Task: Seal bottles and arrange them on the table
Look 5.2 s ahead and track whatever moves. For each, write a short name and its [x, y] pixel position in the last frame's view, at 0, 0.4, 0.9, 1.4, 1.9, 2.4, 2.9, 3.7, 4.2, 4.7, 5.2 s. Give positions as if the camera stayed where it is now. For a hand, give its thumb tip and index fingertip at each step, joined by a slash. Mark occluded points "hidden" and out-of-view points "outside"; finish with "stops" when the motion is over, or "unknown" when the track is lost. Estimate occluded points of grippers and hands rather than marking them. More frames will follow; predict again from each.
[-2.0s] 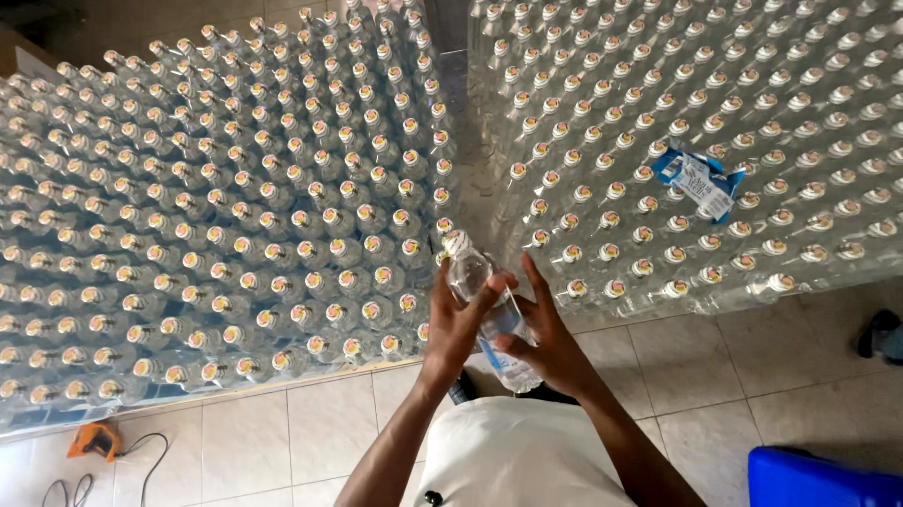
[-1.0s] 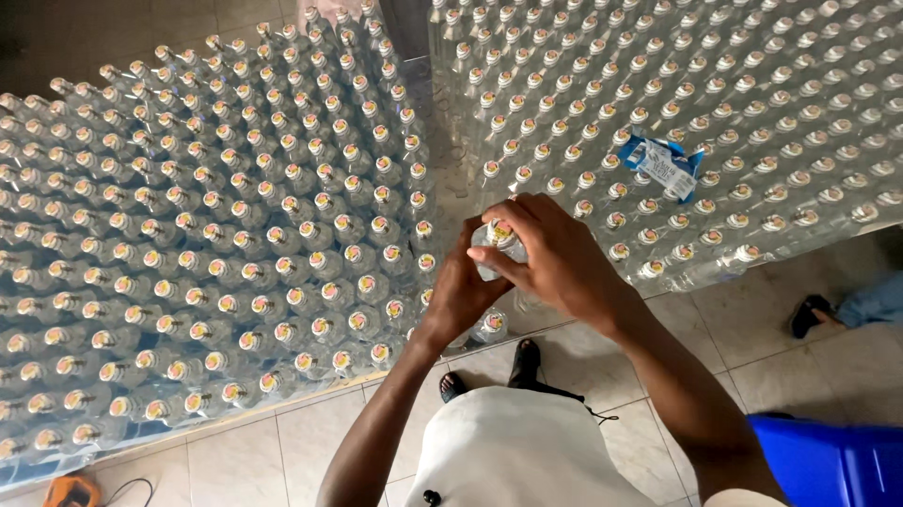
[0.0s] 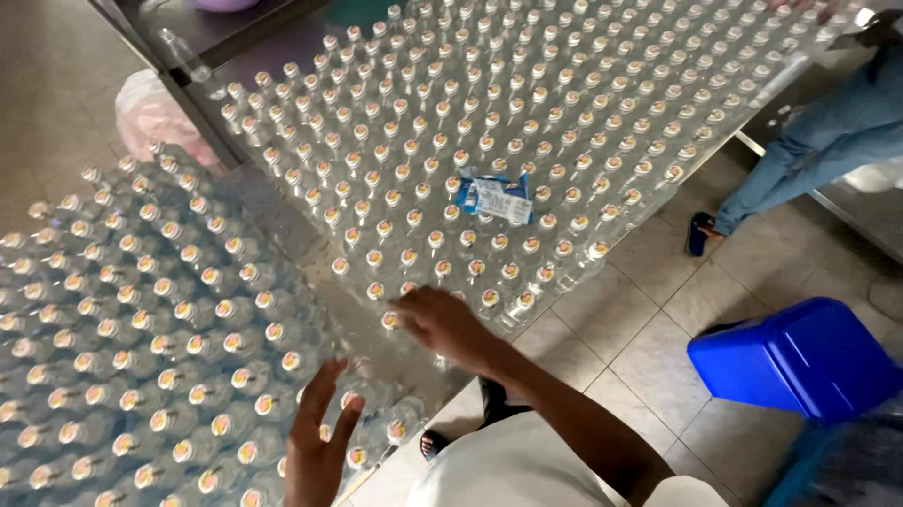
clear capped plastic bottle: [394, 330] hidden hidden hidden hidden hidden hidden hidden hidden [348, 420] [348, 420]
clear capped plastic bottle: hidden hidden hidden hidden [418, 313] [363, 423] [344, 384] [407, 373] [406, 382] [387, 422] [387, 417]
white and blue label sleeve: hidden [484, 201] [448, 260] [403, 371] [356, 426] [393, 473] [345, 414] [329, 362] [380, 375] [393, 433] [405, 465]
left hand: [356, 400]/[339, 362] [403, 378]/[388, 351] [397, 339]/[405, 311] [393, 374]/[393, 350] [349, 432]/[335, 420] [401, 475]/[393, 460] [328, 401]/[336, 400] [319, 366]/[338, 364] [396, 391]/[359, 357] [406, 412]/[406, 387] [417, 465]/[414, 406]
right hand: [408, 323]/[391, 305] [506, 230]/[493, 212] [472, 277]/[469, 263] [429, 384]/[417, 375] [391, 331]/[391, 317] [352, 416]/[333, 383] [367, 406]/[355, 364] [436, 403]/[423, 347] [438, 416]/[426, 337] [353, 376]/[351, 317] [331, 347]/[346, 349]

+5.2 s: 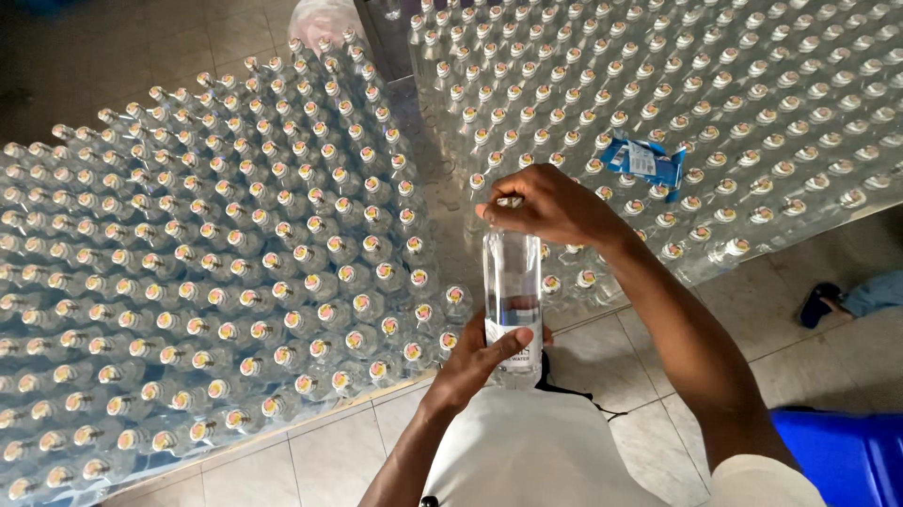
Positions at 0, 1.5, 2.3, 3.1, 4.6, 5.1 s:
clear capped plastic bottle: [512, 296] [447, 268] hidden hidden [447, 263] [447, 263]
clear capped plastic bottle: hidden hidden hidden hidden [464, 301] [407, 326]
white and blue label sleeve: hidden hidden [644, 155] [550, 269] [510, 361] [400, 351]
left hand: [534, 339]/[530, 303] [381, 349]/[385, 321] [501, 282]/[501, 271] [543, 258]/[531, 241] [504, 370]/[492, 359] [375, 346]/[380, 349]
right hand: [489, 217]/[496, 226] [439, 268]/[449, 259] [634, 183]/[630, 163] [583, 275]/[577, 266] [430, 303]/[435, 274] [431, 343]/[427, 302]

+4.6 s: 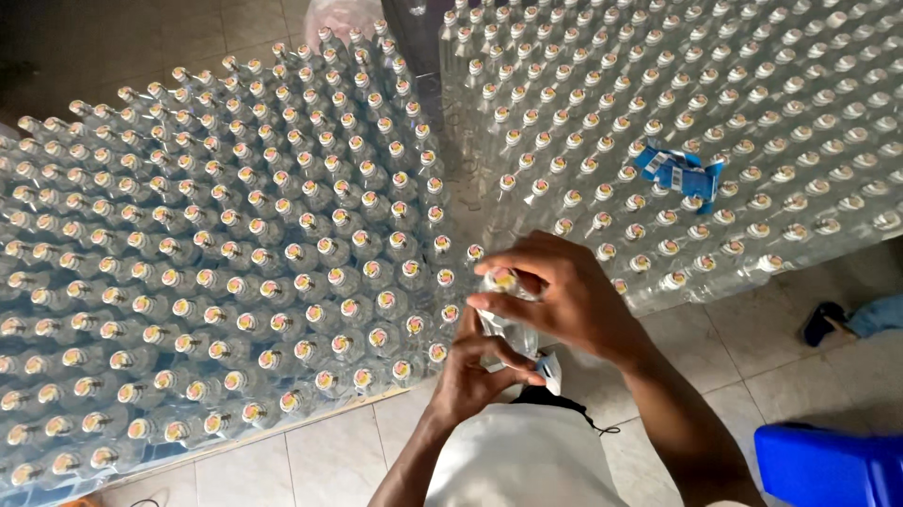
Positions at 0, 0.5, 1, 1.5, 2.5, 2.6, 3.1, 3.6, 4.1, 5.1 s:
clear capped plastic bottle: [508, 307] [436, 329] [465, 350] [462, 349] [463, 341] [462, 341] [437, 356] [437, 338] [459, 310] [474, 215]
white and blue label sleeve: [545, 370] [431, 354] [381, 309] [382, 305] [438, 313] [453, 328] [454, 378] [456, 372] [484, 348] hidden
left hand: [539, 379]/[526, 367] [406, 348]/[409, 352] [367, 311]/[389, 292] [382, 308]/[369, 287] [426, 327]/[419, 302] [446, 338]/[432, 310] [428, 324]/[405, 280] [418, 303]/[379, 273] [443, 264]/[419, 243] [476, 228]/[446, 181]
right hand: [474, 308]/[477, 277] [460, 347]/[454, 305] [477, 386]/[483, 328] [473, 384]/[488, 328] [468, 374]/[493, 314] [470, 372]/[501, 307] [448, 389]/[484, 302] [444, 385]/[454, 305] [475, 359]/[484, 292] [466, 214]/[473, 198]

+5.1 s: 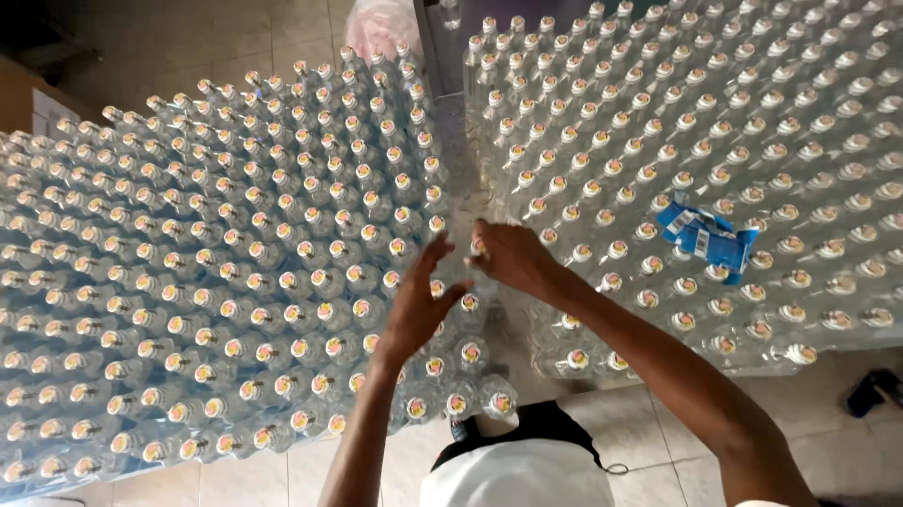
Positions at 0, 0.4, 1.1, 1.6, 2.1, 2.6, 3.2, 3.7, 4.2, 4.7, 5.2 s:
white and blue label sleeve: hidden hidden hidden hidden hidden [634, 216] [661, 285] [686, 254] [742, 217] [700, 218] [667, 249]
bunch of blue and white label sleeves: [705, 239] [705, 239] [701, 232] [712, 226] [731, 218] [722, 242] [702, 248] [681, 214] [742, 166] [719, 190] [722, 195]
left hand: [472, 285]/[446, 231] [466, 289]/[448, 251] [534, 292]/[542, 274] [560, 295]/[569, 283] [626, 266]/[619, 249] [633, 211]/[628, 208] [666, 262]/[661, 269] [696, 234]/[691, 237] [743, 194]/[749, 191] [705, 196]/[699, 203] [673, 238]/[650, 219]
right hand: [470, 259]/[479, 242] [460, 281]/[461, 264] [684, 266]/[683, 247] [731, 240]/[738, 229] [743, 214]/[750, 204] [722, 232]/[726, 224] [707, 257]/[710, 225] [704, 245]/[697, 238] [756, 211]/[748, 198] [718, 219]/[715, 202] [675, 231]/[668, 201]

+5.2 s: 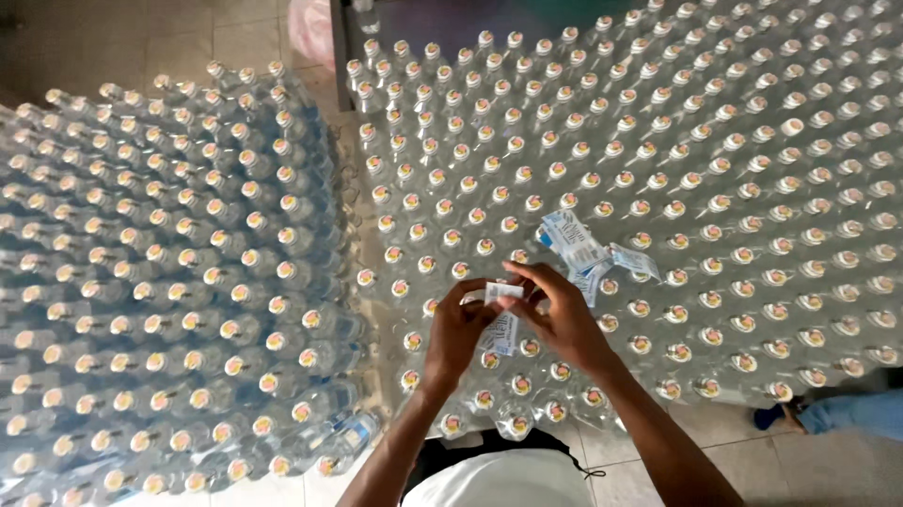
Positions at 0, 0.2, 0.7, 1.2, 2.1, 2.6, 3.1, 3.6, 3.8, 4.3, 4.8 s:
clear capped plastic bottle: [372, 293] [372, 293] [373, 288] [337, 313] [231, 353] [299, 393] [284, 393] [265, 402] [258, 406] [241, 419] [231, 408]
white and blue label sleeve: [499, 318] [466, 339] [286, 397] [257, 419] [238, 378] [226, 346] [231, 366] [274, 409] [279, 432] [259, 450] [255, 450]
left hand: [504, 308]/[493, 282] [465, 356]/[455, 317] [277, 396]/[275, 383] [258, 422]/[249, 422] [216, 379]/[234, 352] [193, 344]/[235, 311] [217, 374]/[231, 332] [274, 430]/[270, 370] [301, 455]/[296, 385] [216, 409]/[244, 343] [204, 384]/[229, 350]
right hand: [505, 302]/[505, 268] [473, 316]/[468, 304] [366, 273]/[383, 264] [315, 284]/[343, 283] [231, 387]/[265, 325] [303, 432]/[329, 373] [291, 442]/[321, 374] [274, 452]/[329, 360] [281, 462]/[328, 360] [246, 455]/[307, 366] [255, 459]/[302, 375]

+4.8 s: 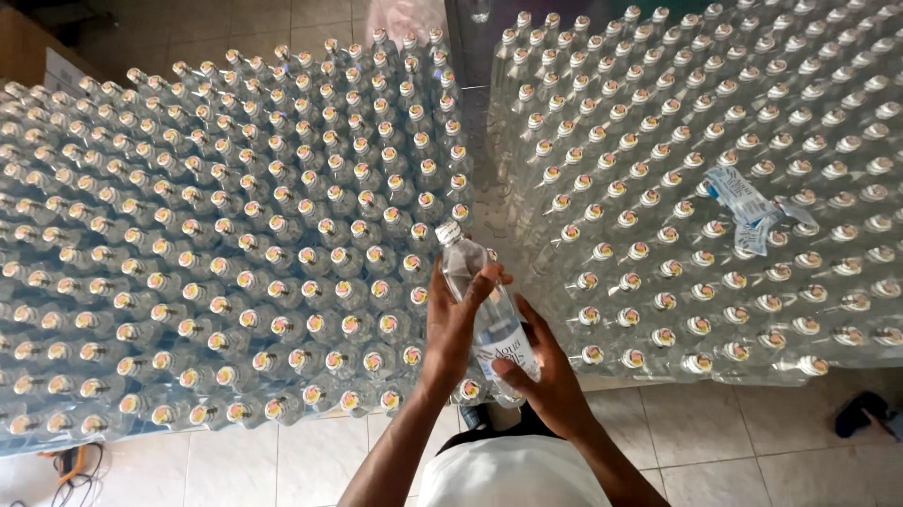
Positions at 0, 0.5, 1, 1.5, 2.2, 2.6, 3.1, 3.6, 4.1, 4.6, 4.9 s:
clear capped plastic bottle: [485, 310] [537, 286] [515, 222] [491, 243] stops
clear capped plastic bottle: hidden hidden hidden hidden [560, 222] [560, 222] [560, 222] [537, 198] [544, 255] [466, 308] [492, 296]
white and blue label sleeve: hidden hidden hidden hidden [741, 199] [732, 194] [509, 335] [465, 365] [483, 363] [464, 326] [415, 289]
left hand: [491, 274]/[480, 258] [570, 309]/[510, 225] [518, 280]/[518, 250] [565, 329]/[569, 314] [592, 304]/[595, 294] [584, 306]/[580, 283] [511, 339]/[500, 316] [459, 371]/[451, 353] [486, 370]/[476, 358] [466, 332]/[454, 336] [416, 288]/[425, 266]
right hand: [499, 362]/[517, 298] [561, 312]/[572, 250] [506, 215]/[517, 204] [505, 241]/[505, 213] [741, 205]/[758, 193] [732, 204]/[732, 202] [549, 267]/[537, 253] [532, 190]/[542, 180] [523, 244]/[525, 215] [486, 316]/[480, 269] [501, 341]/[509, 293]

